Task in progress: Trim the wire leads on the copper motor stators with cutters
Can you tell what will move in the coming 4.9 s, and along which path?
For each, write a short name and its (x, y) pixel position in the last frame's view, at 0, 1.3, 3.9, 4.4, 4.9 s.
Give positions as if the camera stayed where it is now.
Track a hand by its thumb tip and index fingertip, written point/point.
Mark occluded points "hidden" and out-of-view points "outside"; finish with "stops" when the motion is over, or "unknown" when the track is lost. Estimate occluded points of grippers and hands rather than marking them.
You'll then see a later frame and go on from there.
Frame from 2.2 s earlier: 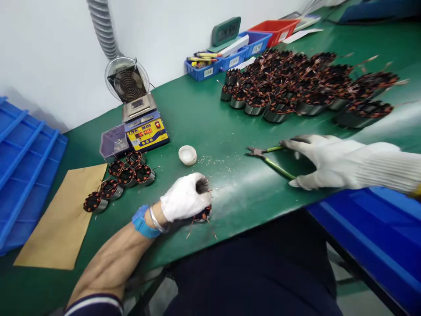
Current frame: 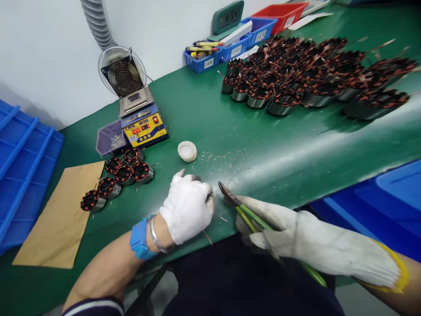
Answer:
green-handled wire cutters: (242, 209) (245, 213) hidden hidden (284, 150)
copper-wound motor stator: (201, 209) (202, 206) (164, 203) (106, 216) (106, 216)
copper-wound motor stator: (374, 105) (374, 105) hidden hidden outside
left hand: (210, 196)/(208, 201) (212, 196)/(211, 200) (181, 229)/(187, 226) (174, 237)/(161, 207) (192, 234)/(201, 217)

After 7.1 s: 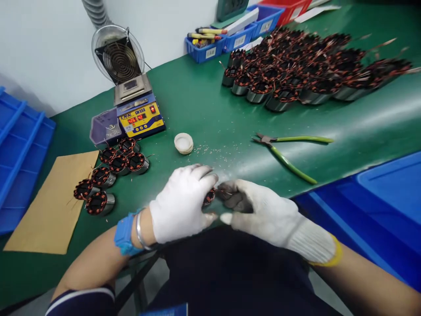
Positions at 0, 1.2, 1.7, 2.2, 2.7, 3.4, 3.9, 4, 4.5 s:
copper-wound motor stator: (208, 197) (212, 195) (213, 194) (212, 195) (212, 216) (211, 219) (212, 204) (212, 206) (213, 212)
left hand: (213, 210)/(214, 185) (215, 191)/(217, 198) (216, 191)/(217, 195) (218, 195)/(217, 194) (223, 239)/(220, 224) (222, 234)/(219, 229) (216, 205)/(214, 184) (216, 211)/(212, 189) (219, 219)/(209, 195)
right hand: (221, 214)/(219, 194) (219, 193)/(233, 203) (231, 195)/(229, 198) (221, 200)/(228, 205) (246, 211)/(238, 209) (247, 217)/(240, 221) (241, 199)/(239, 209) (234, 202)/(242, 213) (269, 209)/(240, 198)

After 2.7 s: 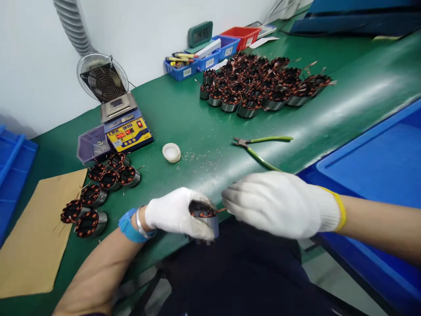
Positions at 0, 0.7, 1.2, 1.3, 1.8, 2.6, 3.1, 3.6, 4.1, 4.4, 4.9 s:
copper-wound motor stator: (204, 219) (204, 221) (203, 206) (204, 209) (205, 214) (190, 192) (191, 196) (198, 207) (199, 198) stops
left hand: (216, 238)/(212, 225) (214, 234)/(212, 230) (207, 207)/(202, 188) (207, 213)/(201, 192) (211, 220)/(199, 198) (203, 194)/(184, 189) (195, 196)/(187, 176) (200, 202)/(203, 192) (201, 193)/(205, 197) (201, 191)/(205, 197) (204, 194)/(205, 200)
right hand: (232, 208)/(226, 207) (233, 213)/(228, 218) (225, 197)/(227, 208) (220, 201)/(230, 211) (246, 202)/(225, 197) (223, 209)/(217, 193) (204, 207)/(205, 203) (218, 184)/(217, 189) (211, 190)/(209, 193) (213, 195)/(211, 199) (208, 190)/(215, 203)

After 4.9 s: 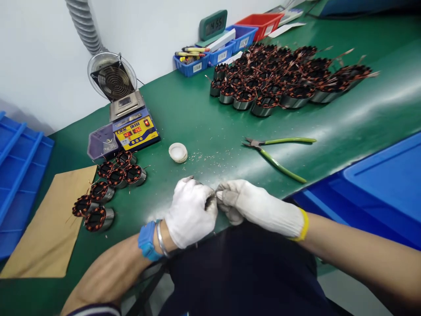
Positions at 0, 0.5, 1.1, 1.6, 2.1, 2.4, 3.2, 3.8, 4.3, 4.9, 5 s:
copper-wound motor stator: (208, 202) (208, 203) (209, 204) (209, 203) (205, 196) (199, 203) (203, 200) (204, 202) stops
left hand: (211, 198)/(212, 204) (212, 198)/(213, 204) (213, 198)/(215, 205) (212, 197)/(214, 205) (205, 191)/(209, 192) (198, 204)/(205, 182) (203, 194)/(207, 199) (205, 195)/(208, 201) stops
right hand: (216, 193)/(222, 208) (219, 197)/(219, 207) (220, 197)/(220, 202) (222, 198)/(225, 203) (240, 193)/(241, 196) (218, 214)/(215, 212) (223, 199)/(218, 196) (220, 198)/(212, 195) (219, 199)/(214, 199) (215, 195)/(221, 209) (218, 197)/(218, 199)

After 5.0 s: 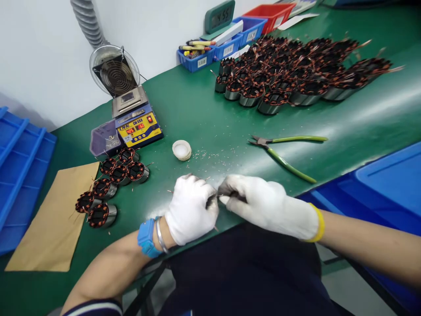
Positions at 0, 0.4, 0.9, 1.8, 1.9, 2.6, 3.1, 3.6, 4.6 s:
right hand: (222, 196)/(222, 198) (222, 195)/(227, 209) (241, 180)/(244, 184) (219, 198)/(220, 203) (220, 200)/(221, 205) (219, 202)/(219, 204) (224, 193)/(216, 189) (221, 200)/(212, 191) (219, 198)/(215, 197)

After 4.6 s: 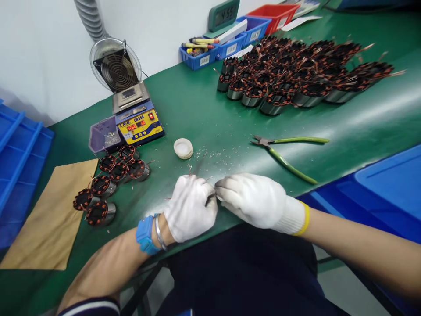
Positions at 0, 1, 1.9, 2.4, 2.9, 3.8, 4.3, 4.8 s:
green-handled wire cutters: (275, 146) (275, 146) (274, 148) (279, 152) (267, 170) (238, 218) (239, 214) (240, 210)
left hand: (211, 195)/(210, 202) (212, 197)/(212, 205) (210, 196)/(213, 186) (209, 194)/(213, 198) (207, 190)/(209, 196) (207, 190)/(210, 197) (209, 197)/(210, 204) (210, 201)/(212, 208)
right hand: (220, 197)/(216, 197) (224, 200)/(218, 202) (275, 173)/(283, 132) (287, 166)/(286, 146) unknown

